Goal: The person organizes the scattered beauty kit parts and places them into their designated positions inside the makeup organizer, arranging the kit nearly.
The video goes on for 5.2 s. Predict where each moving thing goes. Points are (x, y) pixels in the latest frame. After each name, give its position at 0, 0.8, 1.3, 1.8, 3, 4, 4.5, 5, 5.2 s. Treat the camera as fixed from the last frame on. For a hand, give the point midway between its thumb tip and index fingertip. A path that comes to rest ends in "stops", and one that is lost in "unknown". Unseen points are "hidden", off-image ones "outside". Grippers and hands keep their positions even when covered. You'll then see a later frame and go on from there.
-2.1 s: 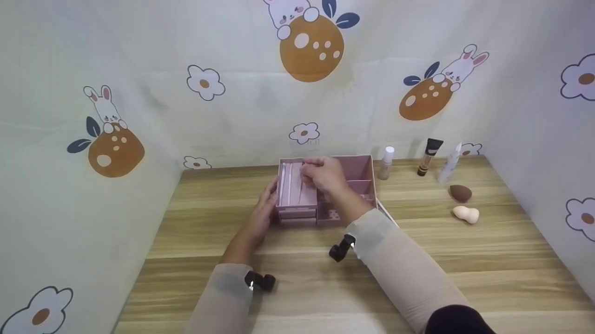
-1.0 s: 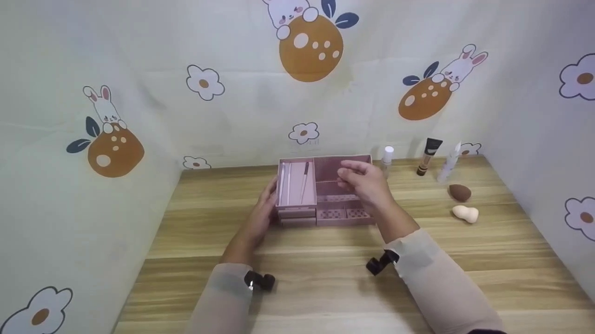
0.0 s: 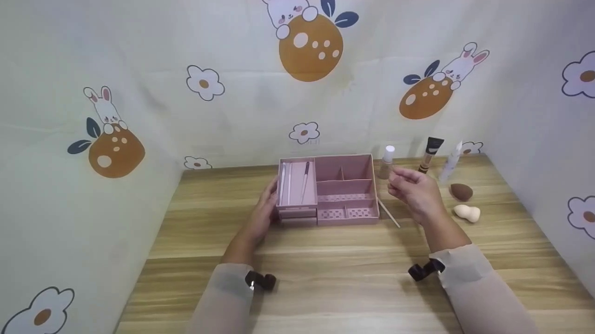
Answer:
slim white makeup pencil: (389, 213) (389, 213) (389, 213) (390, 214) (393, 199) (379, 187) (355, 181) (332, 179) (325, 178)
right hand: (387, 176) (387, 192) (380, 200) (378, 206) (388, 196) (374, 182) (350, 178) (329, 176) (322, 175)

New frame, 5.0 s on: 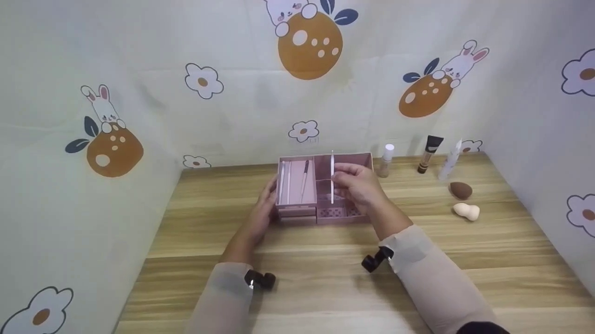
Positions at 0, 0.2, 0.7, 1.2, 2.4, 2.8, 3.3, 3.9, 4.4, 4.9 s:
slim white makeup pencil: (332, 177) (325, 177) (316, 174) (315, 175) (307, 182) (312, 184) stops
right hand: (329, 174) (321, 174) (311, 172) (310, 175) (309, 175) (309, 174) (322, 174) (352, 177) (382, 179) (407, 175)

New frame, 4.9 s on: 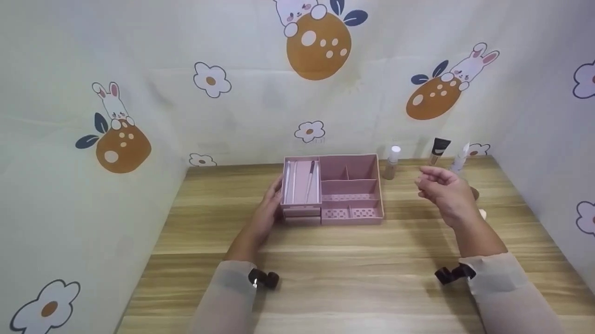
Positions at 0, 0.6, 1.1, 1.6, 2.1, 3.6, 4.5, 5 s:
beige gourd-shaped makeup sponge: (482, 214) (482, 214) (482, 214) (482, 214) (482, 214) (457, 212) (442, 197) (416, 191)
right hand: (414, 177) (442, 181) (468, 185) (479, 194) (478, 203) (453, 209) (438, 198) (415, 189)

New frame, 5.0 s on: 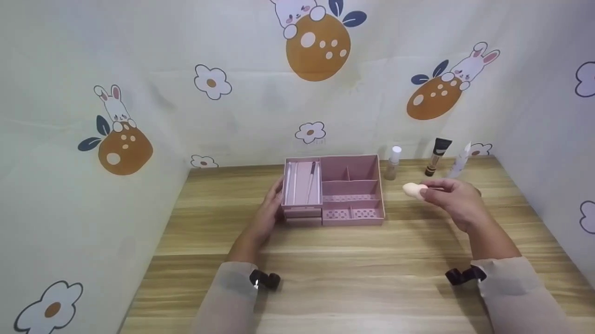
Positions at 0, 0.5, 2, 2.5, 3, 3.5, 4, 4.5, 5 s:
beige gourd-shaped makeup sponge: (416, 191) (392, 187) (342, 203) (338, 209) stops
right hand: (416, 190) (392, 187) (342, 201) (338, 210) (337, 214) (337, 213) (340, 209) (355, 203) (391, 199)

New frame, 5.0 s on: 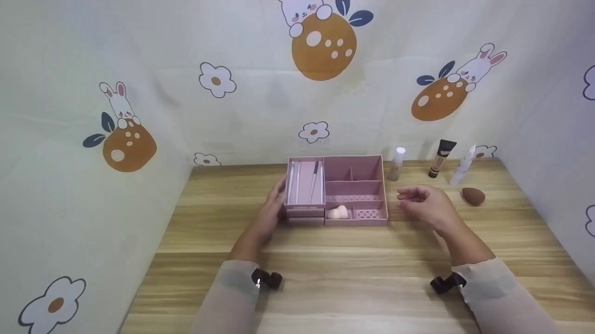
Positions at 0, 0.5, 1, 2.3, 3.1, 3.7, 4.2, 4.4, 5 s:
brown teardrop makeup sponge: (473, 196) (473, 196) hidden (473, 196) (474, 195) (474, 194) (470, 185) (464, 183) (437, 180)
right hand: (395, 200) (420, 198) (442, 195) (477, 195) (476, 198) (473, 196) (469, 188) (464, 187) (438, 185)

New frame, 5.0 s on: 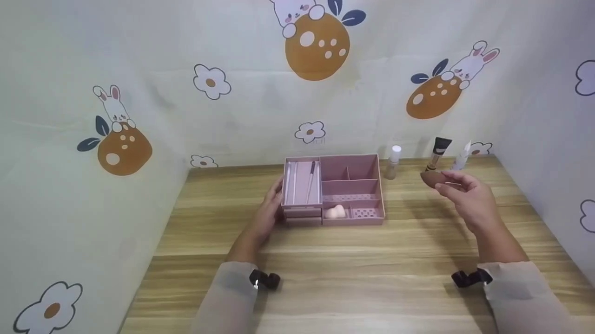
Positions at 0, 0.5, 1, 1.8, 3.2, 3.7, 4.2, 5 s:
brown teardrop makeup sponge: (432, 178) (412, 179) (395, 178) (375, 190) (365, 208) (366, 210) stops
right hand: (434, 182) (416, 182) (397, 182) (378, 194) (365, 211) (364, 211) (367, 210) (390, 188)

